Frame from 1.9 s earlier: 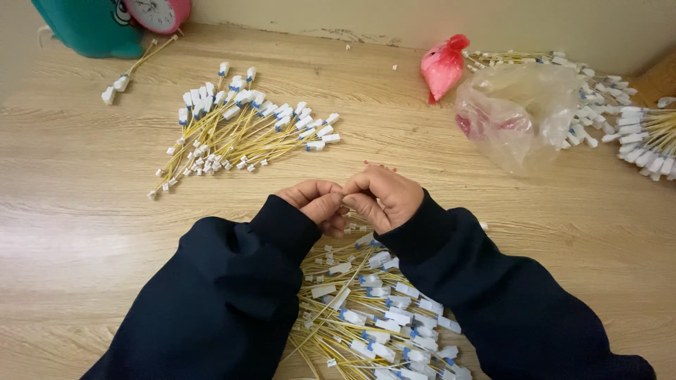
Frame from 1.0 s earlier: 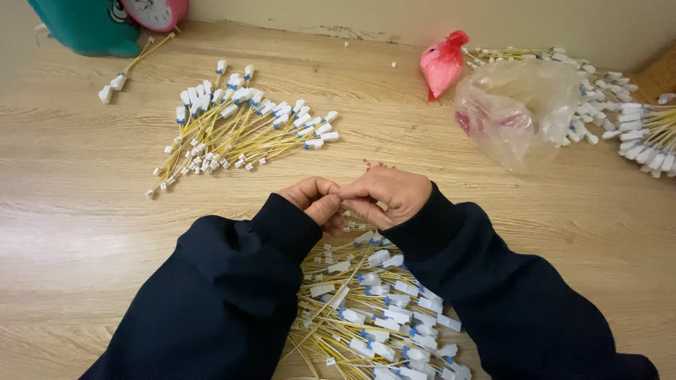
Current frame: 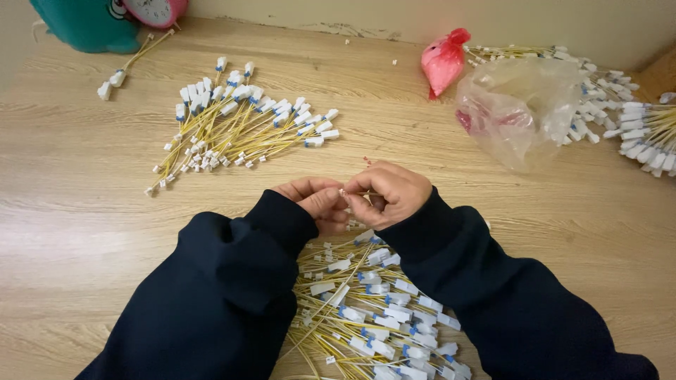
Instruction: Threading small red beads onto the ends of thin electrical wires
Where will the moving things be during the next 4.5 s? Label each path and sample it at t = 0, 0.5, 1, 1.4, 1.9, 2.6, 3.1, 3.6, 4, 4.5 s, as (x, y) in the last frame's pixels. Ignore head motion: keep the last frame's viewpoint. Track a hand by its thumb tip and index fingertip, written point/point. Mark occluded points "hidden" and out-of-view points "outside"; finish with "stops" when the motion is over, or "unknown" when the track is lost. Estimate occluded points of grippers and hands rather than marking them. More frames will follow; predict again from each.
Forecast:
yellow wire with white connectors: (367, 194) (365, 196) (366, 200) (368, 198) (376, 198) (381, 199) (378, 195) (256, 122) hidden hidden
yellow wire with white connectors: hidden hidden hidden hidden hidden hidden hidden (352, 207) (352, 203) (376, 177)
left hand: (335, 193)/(336, 189) (336, 194)/(337, 194) (337, 192)/(337, 193) (338, 190)/(339, 191) (341, 193)/(341, 191) (343, 193)/(344, 192) (345, 189)/(346, 190) (237, 126)/(243, 135) (267, 139)/(259, 134) (314, 176)/(321, 165)
right hand: (347, 193)/(345, 188) (347, 194)/(344, 194) (346, 193)/(341, 192) (340, 192)/(338, 187) (352, 194)/(346, 188) (354, 188)/(350, 179) (357, 188)/(352, 196) (392, 204)/(393, 192) (385, 213)/(389, 205) (417, 182)/(417, 166)

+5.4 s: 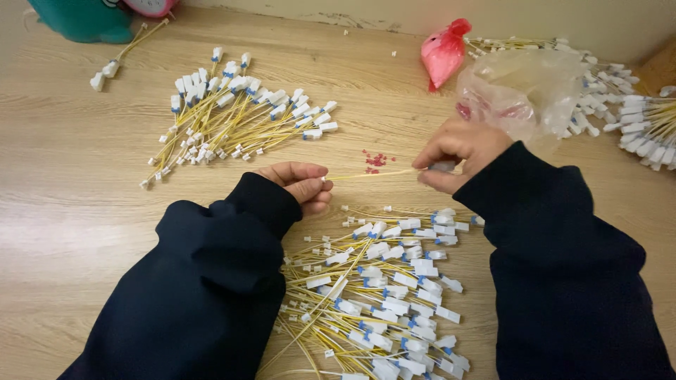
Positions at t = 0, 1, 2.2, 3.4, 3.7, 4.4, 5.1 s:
yellow wire with white connectors: (376, 173) (372, 202) (355, 204) (358, 213) (358, 208) (363, 199) (370, 196)
left hand: (320, 182)/(322, 174) (328, 196)/(331, 186) (339, 193)/(338, 195) (341, 202)/(342, 197) (340, 198)/(342, 193) (338, 192)/(342, 196) (338, 195)/(341, 190)
right hand: (418, 174)/(417, 162) (391, 156)/(394, 155) (346, 184)/(339, 187) (340, 198)/(342, 196) (341, 194)/(341, 192) (346, 187)/(346, 187) (347, 187)/(344, 190)

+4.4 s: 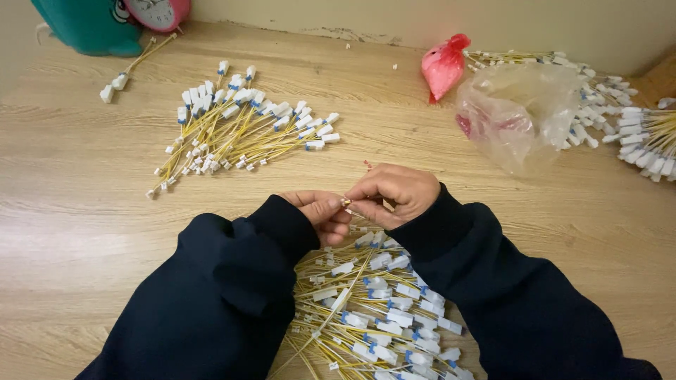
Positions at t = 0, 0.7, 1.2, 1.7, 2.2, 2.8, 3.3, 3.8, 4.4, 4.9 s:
yellow wire with white connectors: (364, 209) (372, 206) (374, 208) (378, 213) (375, 199) (377, 203) (380, 200) (350, 180) (251, 126) hidden
yellow wire with white connectors: hidden hidden hidden hidden hidden hidden hidden hidden (397, 215) (366, 200)
left hand: (340, 202)/(344, 206) (340, 205)/(343, 200) (339, 201)/(340, 201) (341, 205)/(341, 205) (337, 198)/(339, 198) (338, 198)/(339, 197) (335, 195)/(337, 194) (318, 171)/(323, 178) (244, 133)/(241, 141) (351, 216)/(349, 199)
right hand: (348, 198)/(348, 197) (348, 197)/(346, 200) (350, 198)/(345, 202) (350, 202)/(345, 206) (351, 201)/(347, 191) (349, 199)/(347, 194) (358, 189)/(351, 185) (369, 171)/(365, 161) (392, 221)/(397, 211) (362, 195)/(363, 193)

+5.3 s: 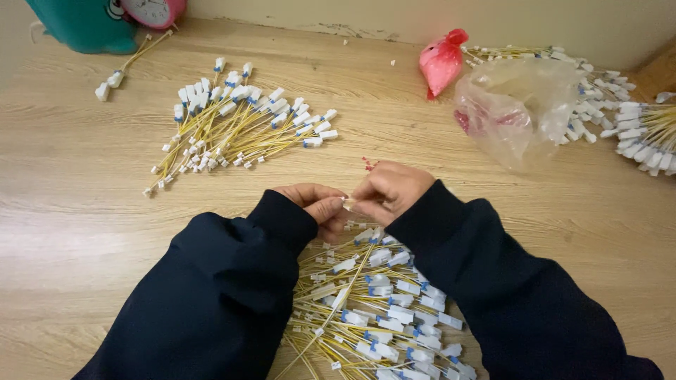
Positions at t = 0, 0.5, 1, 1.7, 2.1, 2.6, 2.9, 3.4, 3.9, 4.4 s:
yellow wire with white connectors: (361, 209) (377, 218) (377, 220) (379, 219) (365, 212) (356, 213) (353, 218) (350, 216) (353, 219) (352, 221)
left hand: (343, 203)/(342, 199) (336, 202)/(336, 199) (336, 201)/(337, 202) (339, 203)/(335, 205) (339, 207)/(335, 202) (341, 200)/(342, 199) (340, 197)/(343, 200) (333, 191)/(334, 194) stops
right hand: (352, 205)/(357, 199) (388, 174)/(386, 169) (391, 167)/(386, 164) (391, 168)/(397, 171) (355, 184)/(355, 190) (342, 193)/(343, 188) (342, 195)/(342, 191) (337, 189)/(333, 183) (340, 193)/(334, 185) (344, 199)/(340, 197)

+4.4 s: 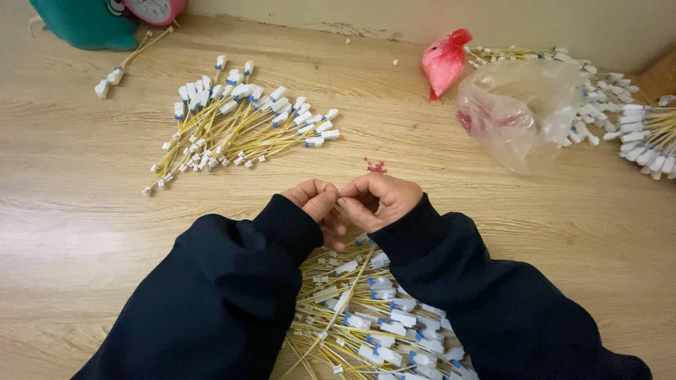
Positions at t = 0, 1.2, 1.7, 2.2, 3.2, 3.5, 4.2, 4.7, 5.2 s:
yellow wire with white connectors: (354, 223) (352, 218) (366, 203) (366, 208) (360, 213) (369, 200) (375, 199) (380, 203) (256, 111)
left hand: (336, 193)/(339, 200) (333, 196)/(332, 199) (331, 192)/(335, 189) (335, 193)/(336, 200) (336, 198)/(337, 201) (334, 196)/(336, 198) (339, 198)/(342, 199) (343, 201)/(345, 201) (216, 131)/(230, 133)
right hand: (346, 200)/(342, 198) (349, 201)/(336, 203) (349, 200)/(345, 192) (349, 200)/(342, 197) (349, 202)/(340, 197) (348, 200)/(343, 190) (352, 196)/(346, 188) (354, 202)/(352, 189) (400, 159)/(395, 150)

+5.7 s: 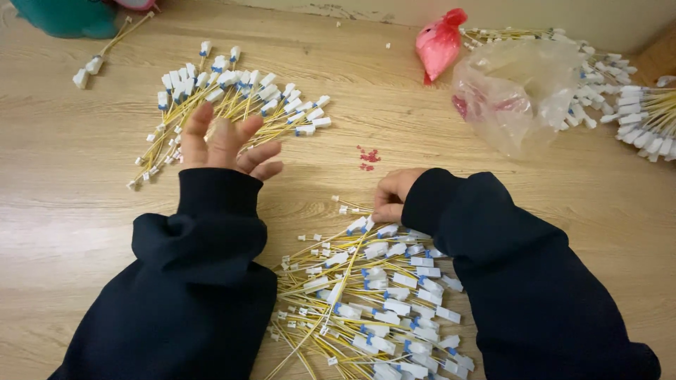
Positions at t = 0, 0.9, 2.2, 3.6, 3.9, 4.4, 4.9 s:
yellow wire with white connectors: hidden outside outside (379, 214) (391, 201) (438, 145) (498, 106)
left hand: (224, 126)/(213, 110) (331, 195)/(337, 183) (333, 191)/(339, 183) (301, 174)/(308, 157) (340, 182)/(362, 172) (363, 213)/(376, 185) (392, 255)/(395, 230)
right hand: (371, 219)/(378, 209) (374, 246)/(374, 227) outside (384, 250)/(376, 246) (398, 235)/(392, 233) (442, 170)/(433, 175) (518, 135)/(497, 133)

